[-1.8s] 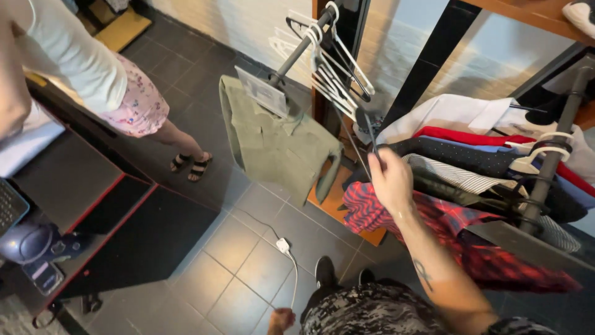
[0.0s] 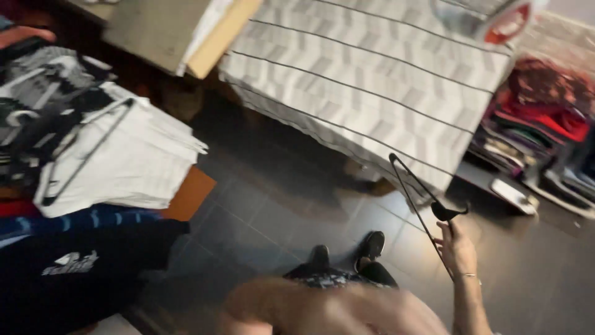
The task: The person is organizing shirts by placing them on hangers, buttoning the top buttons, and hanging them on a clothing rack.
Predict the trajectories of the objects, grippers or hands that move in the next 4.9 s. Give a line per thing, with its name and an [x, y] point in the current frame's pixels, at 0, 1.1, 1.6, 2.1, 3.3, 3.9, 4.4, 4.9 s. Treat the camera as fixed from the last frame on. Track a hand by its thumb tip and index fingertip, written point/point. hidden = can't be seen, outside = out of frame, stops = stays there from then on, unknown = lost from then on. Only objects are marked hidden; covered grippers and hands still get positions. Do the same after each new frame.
black plastic hanger: [434, 214] hidden [402, 108] stops
folded khaki button-up shirt: [156, 30] [156, 30] [173, 22] [173, 20] [331, 90] [332, 64] [328, 89] [328, 86]
left hand: outside [278, 118]/[276, 115] [144, 57]/[134, 62] [108, 22]/[117, 24] [306, 67]/[307, 67] [309, 95]/[309, 101] [307, 103]/[309, 105] [333, 78]/[334, 75]

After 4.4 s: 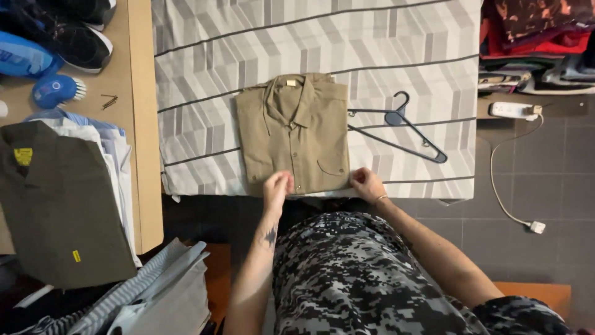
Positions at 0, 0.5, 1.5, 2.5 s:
folded khaki button-up shirt: [295, 137] [286, 131] [290, 125] [290, 123]
left hand: [287, 177]/[289, 174] [295, 129]/[294, 123] [289, 126]/[288, 123] [299, 130]/[298, 126]
right hand: [350, 184]/[353, 176] [313, 182]/[310, 166] [301, 190]/[291, 171] [305, 190]/[292, 171]

